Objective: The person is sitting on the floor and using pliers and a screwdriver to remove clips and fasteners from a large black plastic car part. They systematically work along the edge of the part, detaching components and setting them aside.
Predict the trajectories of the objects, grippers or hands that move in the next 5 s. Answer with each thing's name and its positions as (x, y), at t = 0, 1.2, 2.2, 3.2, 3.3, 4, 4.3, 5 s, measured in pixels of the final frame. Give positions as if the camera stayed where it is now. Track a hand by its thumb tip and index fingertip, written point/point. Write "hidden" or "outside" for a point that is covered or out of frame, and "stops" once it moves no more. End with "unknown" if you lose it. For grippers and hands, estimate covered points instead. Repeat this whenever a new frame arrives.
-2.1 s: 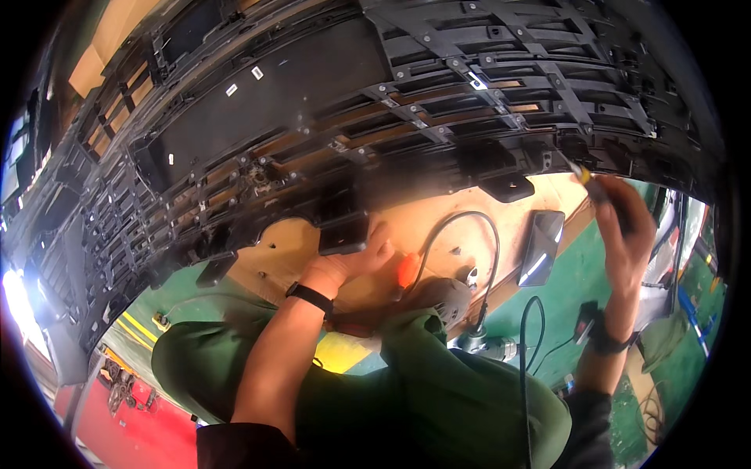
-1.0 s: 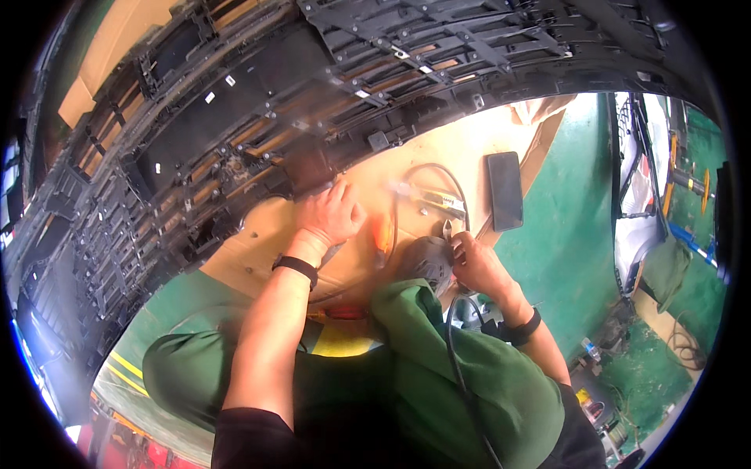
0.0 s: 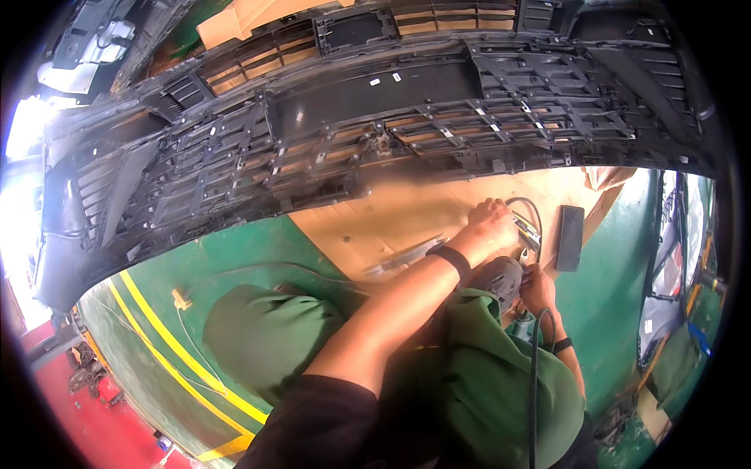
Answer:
red-handled cutting pliers: (524, 263) (588, 175) (552, 140) (551, 136) (551, 136) (557, 144) stops
left hand: (510, 227)/(499, 215) (582, 177)/(584, 180) (569, 168)/(581, 184) (567, 174)/(571, 184) (566, 175)/(571, 185) (564, 180)/(568, 188) (564, 182)/(568, 190) (565, 186)/(569, 198)
right hand: (524, 281)/(527, 272) (574, 210)/(585, 189) (567, 146)/(560, 114) (564, 147)/(558, 122) (562, 145)/(558, 122) (580, 155)/(570, 147) (584, 161)/(573, 156) (582, 160)/(577, 163)

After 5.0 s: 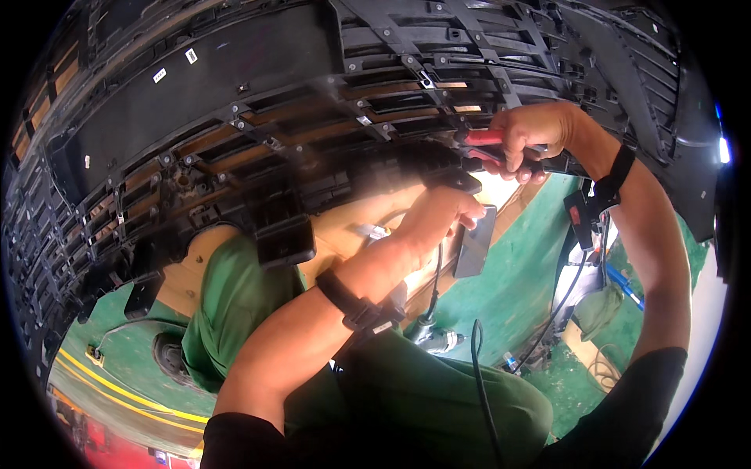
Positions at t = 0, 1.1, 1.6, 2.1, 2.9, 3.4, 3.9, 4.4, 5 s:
red-handled cutting pliers: (479, 143) (476, 141) (485, 167) (469, 152) (480, 146) (495, 175) (464, 265) (522, 216) (539, 153)
left hand: (477, 204)/(480, 215) (494, 247)/(482, 279) (496, 252)/(477, 286) (479, 253)/(458, 285) (505, 267)/(471, 300) (417, 157)/(418, 138) (393, 146)/(396, 116) (466, 218)/(478, 202) (453, 203)/(466, 191)
right hand: (512, 174)/(503, 171) (474, 139)/(491, 164) (487, 139)/(470, 159) (505, 173)/(491, 131) (508, 141)/(475, 147) (520, 179)/(519, 204) (475, 316)/(443, 288) (521, 259)/(509, 220) (543, 166)/(560, 134)

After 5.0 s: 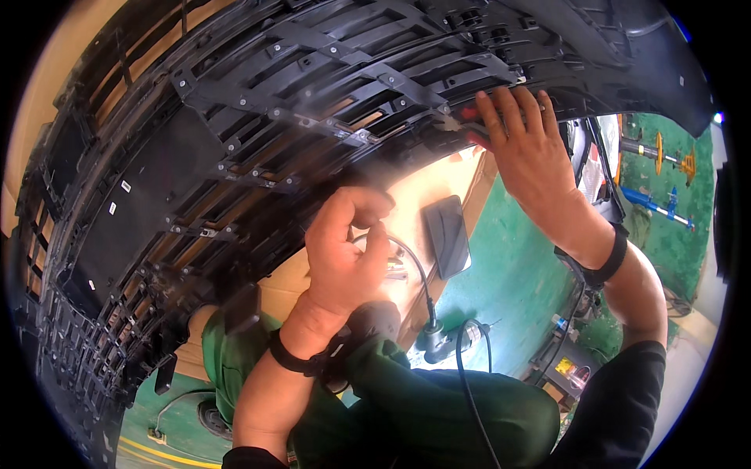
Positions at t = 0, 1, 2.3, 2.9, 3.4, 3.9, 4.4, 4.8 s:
red-handled cutting pliers: (471, 125) (462, 123) (457, 130) (463, 129) (489, 191) (479, 143) (475, 124) (473, 127)
left hand: (379, 225)/(383, 210) (377, 225)/(382, 209) (385, 218)/(400, 200) (389, 217)/(403, 194) (386, 218)/(379, 196) stops
right hand: (481, 137)/(485, 93) (478, 135)/(470, 91) (493, 149)/(483, 142) (491, 162)/(493, 148) (490, 219)/(478, 206) (505, 154)/(505, 124) (488, 133)/(503, 90) (479, 134)/(494, 91)

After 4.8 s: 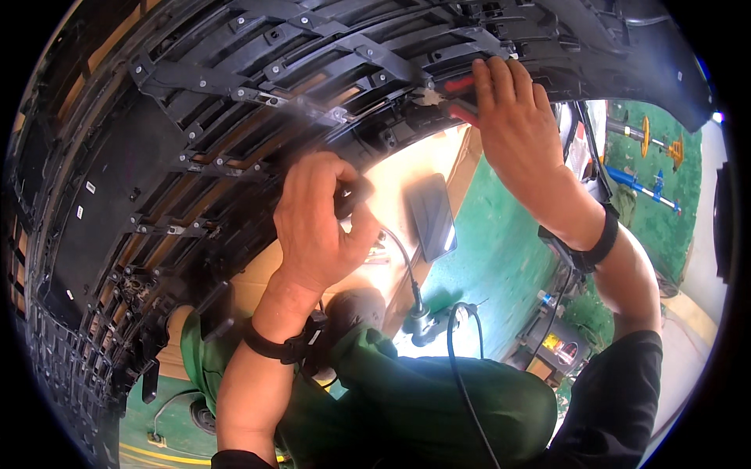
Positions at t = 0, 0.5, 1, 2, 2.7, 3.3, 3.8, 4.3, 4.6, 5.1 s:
red-handled cutting pliers: (458, 100) (450, 104) (443, 118) (424, 165) (413, 146) (423, 131) (422, 130) (417, 156) (426, 142) (426, 137)
left hand: (363, 201)/(352, 179) (356, 201)/(351, 178) (360, 193)/(356, 172) (353, 204)/(345, 174) (355, 208)/(347, 175) (415, 172)/(407, 137) (423, 154)/(413, 150) (430, 181)/(407, 159) (428, 154)/(397, 159) (411, 147)/(389, 159)
right hand: (464, 108)/(482, 62) (465, 118)/(483, 92) (463, 158)/(457, 155) (451, 214)/(391, 166) (443, 181)/(386, 147) (437, 166)/(403, 140) (422, 155)/(400, 149) (412, 189)/(411, 181) (438, 176)/(444, 151) (462, 154)/(453, 139)

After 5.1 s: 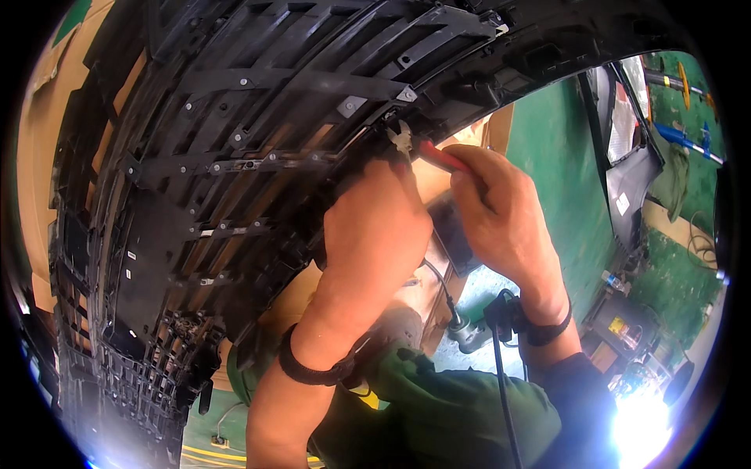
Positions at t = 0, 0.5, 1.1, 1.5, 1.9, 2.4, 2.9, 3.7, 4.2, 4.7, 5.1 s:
red-handled cutting pliers: (420, 159) (414, 155) (415, 153) (414, 152) (415, 153) (416, 146) (415, 151) (398, 176) (430, 208) (416, 155) (415, 156)
left hand: (405, 175)/(390, 187) (404, 171)/(389, 188) (401, 169)/(388, 184) (400, 169)/(388, 184) (400, 163)/(393, 186) (398, 163)/(391, 179) (389, 196)/(393, 181) (363, 188)/(382, 181) (425, 215)/(418, 213) (399, 170)/(423, 186) (398, 165)/(426, 182)
right hand: (461, 175)/(451, 156) (454, 169)/(445, 150) (456, 165)/(448, 150) (454, 166)/(447, 152) (464, 144)/(414, 151) (459, 156)/(389, 174) (455, 167)/(390, 175) (403, 224)/(407, 192) (434, 246)/(445, 215) (453, 160)/(447, 158) (463, 149)/(437, 170)

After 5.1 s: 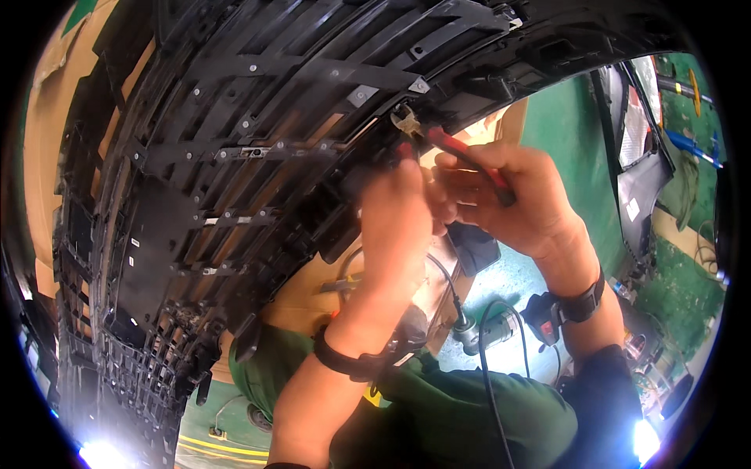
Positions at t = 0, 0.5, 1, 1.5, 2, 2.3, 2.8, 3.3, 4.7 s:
red-handled cutting pliers: (427, 148) (429, 137) (428, 139) (428, 134) (406, 157) (432, 230) (425, 252) (425, 252) hidden
yellow utility knife: (346, 283) (346, 283) (346, 283) (346, 283) (346, 283) (346, 283) (346, 283) (439, 171) (407, 121)
left hand: (409, 157)/(437, 176) (426, 157)/(423, 176) (391, 193)/(381, 192) (385, 197)/(382, 231) (371, 191)/(370, 222) (334, 189)/(352, 207) (290, 310)/(298, 312) (396, 247)/(395, 231) (484, 179)/(468, 153)
right hand: (476, 142)/(449, 163) (476, 155)/(425, 152) (469, 148)/(421, 138) (462, 159)/(426, 155) (428, 198)/(427, 178) (440, 271)/(433, 226) (383, 290)/(372, 272) (425, 190)/(430, 188) (417, 212)/(406, 195)

